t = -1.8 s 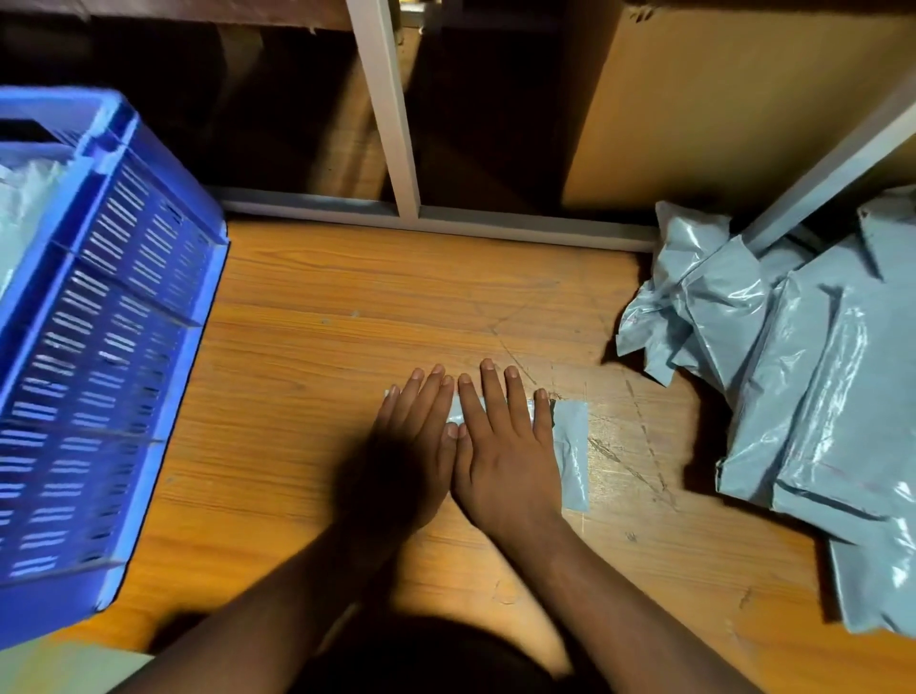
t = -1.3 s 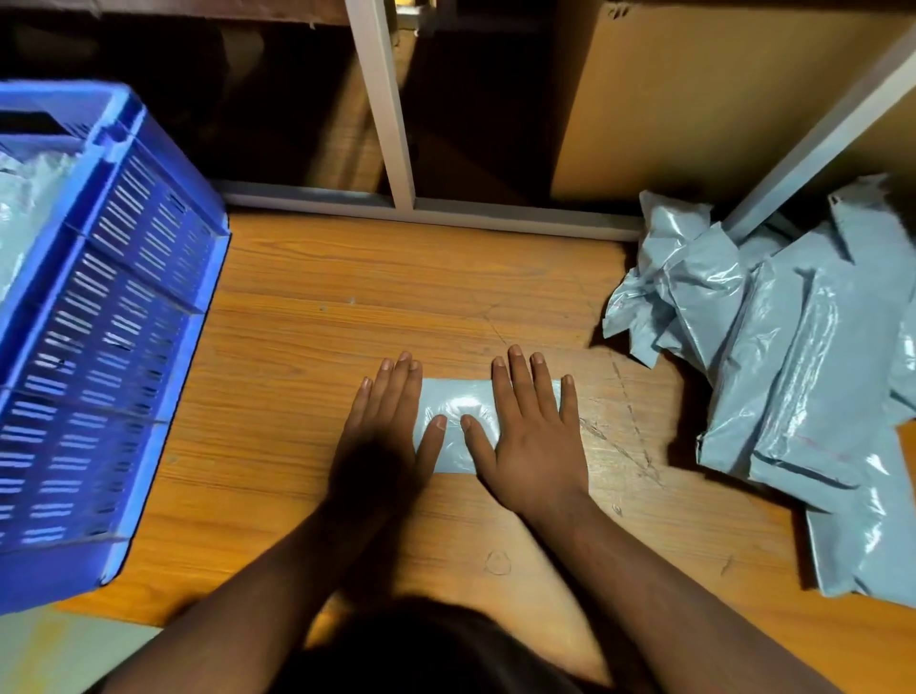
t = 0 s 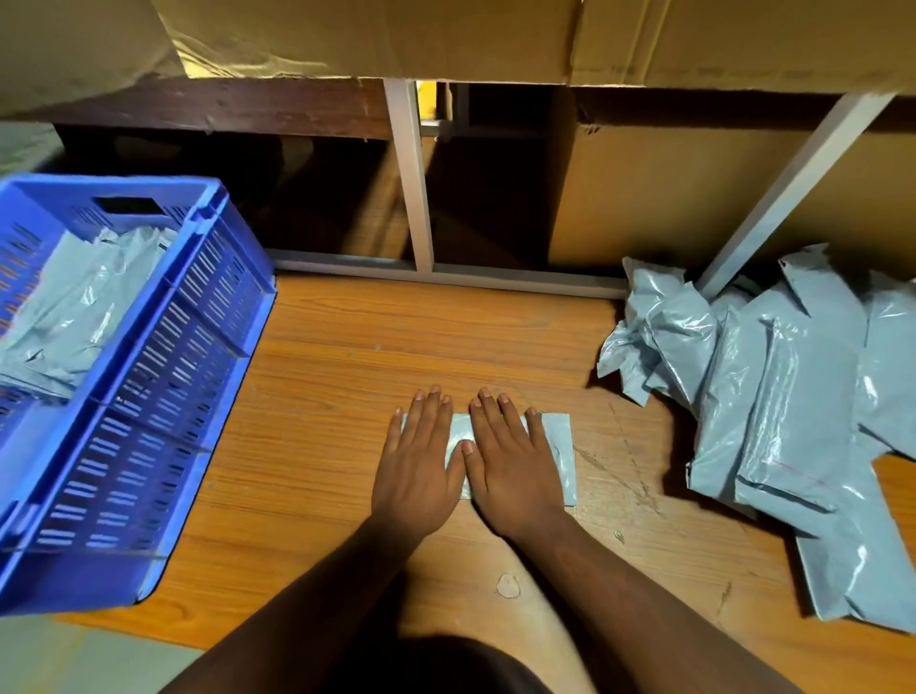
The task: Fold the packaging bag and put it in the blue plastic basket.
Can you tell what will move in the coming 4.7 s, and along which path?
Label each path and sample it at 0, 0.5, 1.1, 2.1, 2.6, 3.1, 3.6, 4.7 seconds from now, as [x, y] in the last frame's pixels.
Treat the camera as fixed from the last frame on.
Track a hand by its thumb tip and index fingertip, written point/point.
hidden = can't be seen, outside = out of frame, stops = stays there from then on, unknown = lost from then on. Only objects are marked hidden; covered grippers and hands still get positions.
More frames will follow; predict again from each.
grey plastic packaging bag: [482, 458] [479, 457] [488, 455] [457, 398] [444, 434] [443, 435] [446, 436] [133, 278]
left hand: [459, 441]/[444, 402] [455, 451]/[428, 401] [445, 446]/[426, 400] [423, 404]/[435, 385] [432, 437]/[434, 400] [429, 437]/[396, 398] [420, 422]/[394, 395] [148, 302]/[127, 253]
right hand: [472, 442]/[481, 401] [515, 457]/[534, 409] [519, 454]/[551, 403] [496, 404]/[496, 392] [458, 431]/[446, 405] [455, 438]/[472, 390] [482, 427]/[501, 381] [120, 244]/[144, 204]

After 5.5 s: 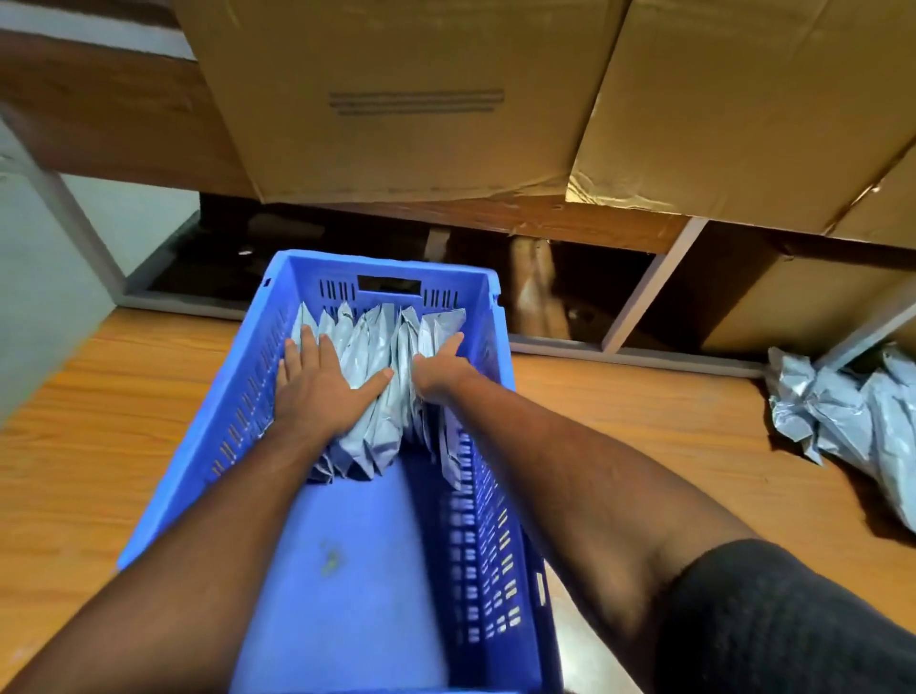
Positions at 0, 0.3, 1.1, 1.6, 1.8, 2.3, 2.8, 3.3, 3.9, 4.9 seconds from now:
grey plastic packaging bag: [441, 365] [438, 362] [516, 382] hidden hidden hidden hidden hidden hidden hidden
grey plastic packaging bag: outside outside outside outside outside outside [713, 526] [708, 527] [691, 527] [679, 525]
left hand: [389, 369]/[318, 329] [394, 370]/[322, 331] [733, 397]/[738, 357] outside outside outside [688, 523]/[643, 491] [691, 528]/[640, 480] [684, 516]/[655, 477] [679, 523]/[629, 474]
right hand: [419, 370]/[439, 340] [416, 361]/[427, 357] [759, 419]/[744, 403] outside outside outside [767, 550]/[728, 498] [781, 533]/[768, 495] [695, 505]/[677, 474] [710, 499]/[699, 465]

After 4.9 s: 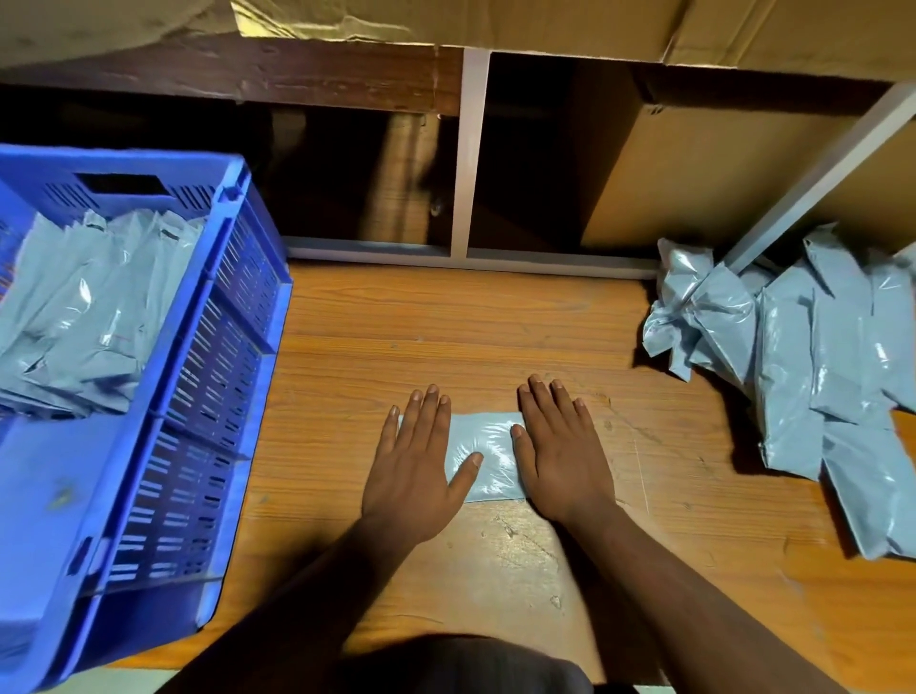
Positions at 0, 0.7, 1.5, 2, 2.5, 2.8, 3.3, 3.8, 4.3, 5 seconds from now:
grey plastic packaging bag: [484, 455] [496, 456] [492, 453] [492, 455] [503, 434] [502, 442] [497, 439] [506, 440] [493, 452] [76, 247]
left hand: [473, 454]/[438, 401] [485, 447]/[477, 403] [461, 466]/[432, 408] [458, 434]/[446, 386] [446, 472]/[447, 459] [462, 451]/[469, 425] [477, 442]/[450, 393] [478, 436]/[442, 387] [459, 403]/[452, 403] [56, 253]/[28, 190]
right hand: [521, 427]/[529, 387] [500, 437]/[500, 401] [539, 452]/[556, 405] [542, 444]/[554, 392] [571, 465]/[551, 440] [541, 454]/[523, 412] [516, 435]/[525, 395] [534, 442]/[560, 392] [513, 415]/[510, 398] [153, 241]/[171, 251]

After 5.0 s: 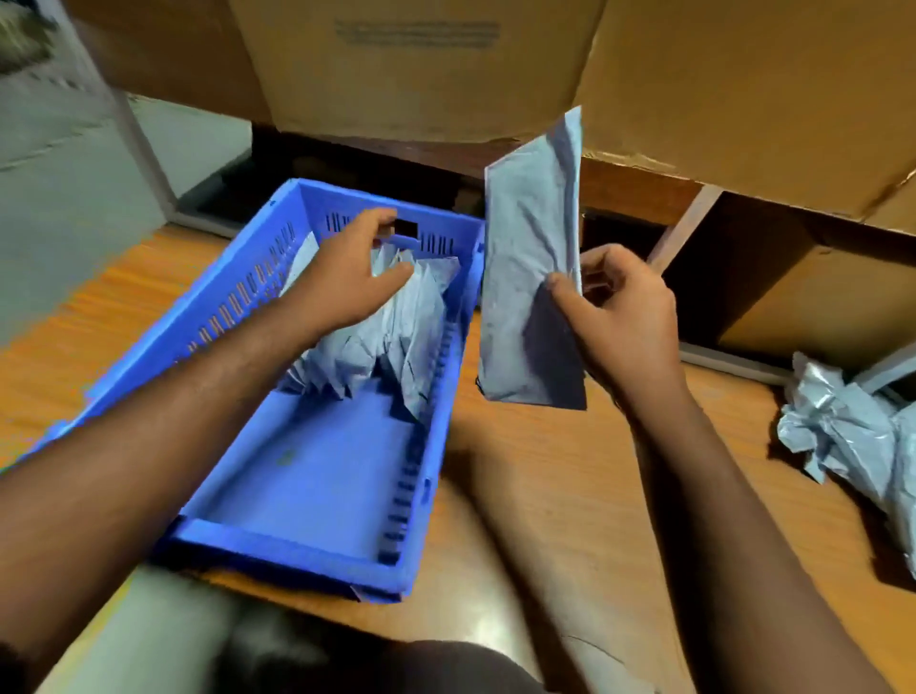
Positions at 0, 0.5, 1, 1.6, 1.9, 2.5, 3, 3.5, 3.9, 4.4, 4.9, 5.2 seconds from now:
grey plastic packaging bag: [532, 272] [407, 312] [411, 323] [421, 332] [421, 332] hidden hidden hidden hidden hidden hidden hidden
grey plastic packaging bag: outside outside outside outside outside outside outside [696, 508] [675, 515] [661, 516] stops
left hand: [413, 268]/[389, 222] [362, 321]/[320, 268] [357, 318]/[303, 273] [419, 264]/[431, 238] [654, 373]/[663, 354] outside [882, 526]/outside [666, 534]/[683, 523] [682, 498]/[665, 458] [661, 486]/[640, 456] [661, 483]/[640, 450] [660, 489]/[636, 462]
right hand: [551, 276]/[565, 285] [414, 310]/[422, 297] [413, 316]/[420, 319] [463, 252]/[455, 245] [727, 392]/[707, 381] [913, 547]/outside outside [762, 558]/[753, 549] [717, 499]/[696, 469] [676, 485]/[668, 460] stops

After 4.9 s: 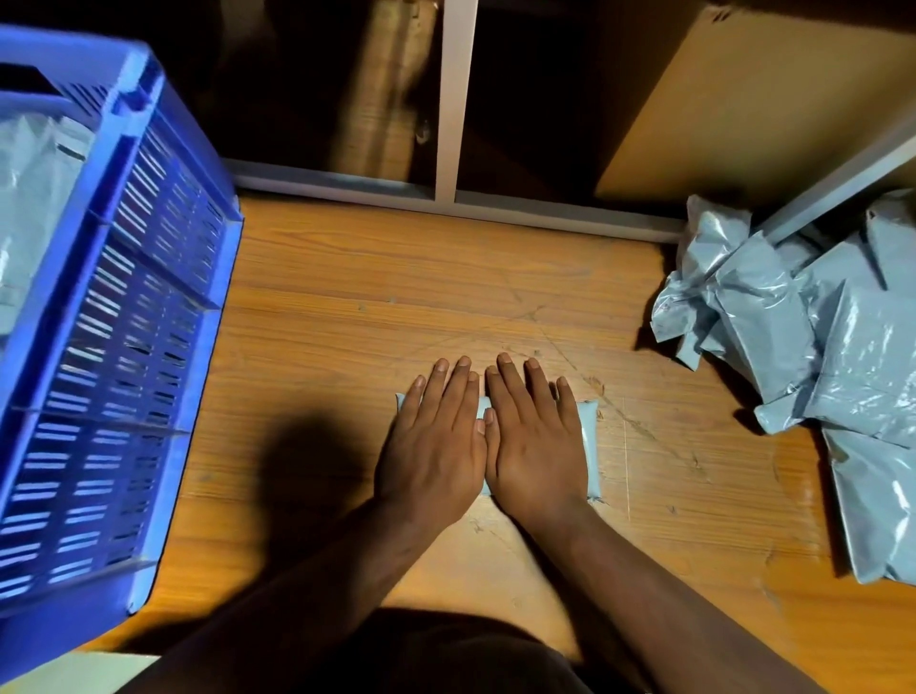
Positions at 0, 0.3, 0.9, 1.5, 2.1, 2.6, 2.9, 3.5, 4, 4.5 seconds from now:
grey plastic packaging bag: [495, 446] [496, 448] [504, 444] [500, 443] [489, 442] [494, 445] [496, 451] [526, 420] [523, 413] [511, 414]
left hand: [478, 416]/[467, 370] [478, 422]/[464, 384] [490, 423]/[472, 374] [481, 439]/[481, 389] [478, 438]/[450, 383] [479, 445]/[437, 374] [462, 431]/[448, 400] [473, 467]/[473, 458] [498, 396]/[490, 353] [503, 408]/[476, 353]
right hand: [495, 412]/[499, 372] [498, 415]/[499, 374] [527, 412]/[542, 368] [501, 420]/[493, 380] [512, 425]/[520, 378] [535, 434]/[553, 377] [534, 443]/[549, 407] [571, 468]/[563, 443] [515, 394]/[517, 353] [530, 400]/[545, 355]

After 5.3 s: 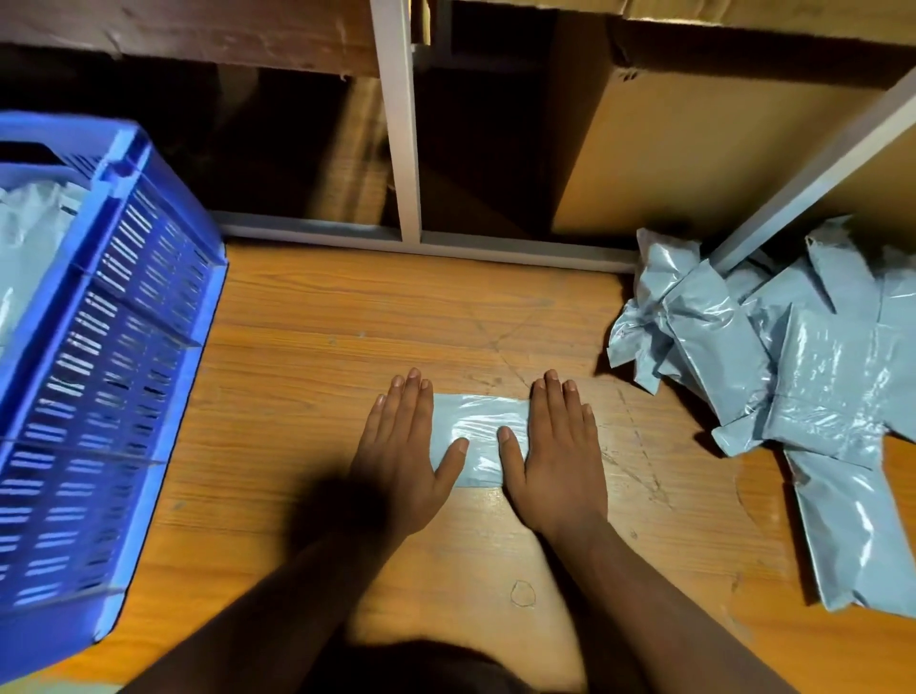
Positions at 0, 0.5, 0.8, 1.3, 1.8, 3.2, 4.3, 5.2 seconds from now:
grey plastic packaging bag: [478, 439] [471, 458] [471, 494] [268, 422] outside [107, 280] [97, 276] hidden
left hand: [456, 439]/[420, 386] [455, 445]/[434, 391] [436, 478]/[420, 449] [167, 337]/[166, 260] [26, 322]/outside outside outside [634, 492]/[665, 471]
right hand: [511, 429]/[544, 385] [498, 458]/[512, 401] [498, 472]/[505, 455] [289, 425]/[285, 412] outside [87, 282]/[119, 246] [59, 293]/[105, 247] [674, 521]/[663, 503]

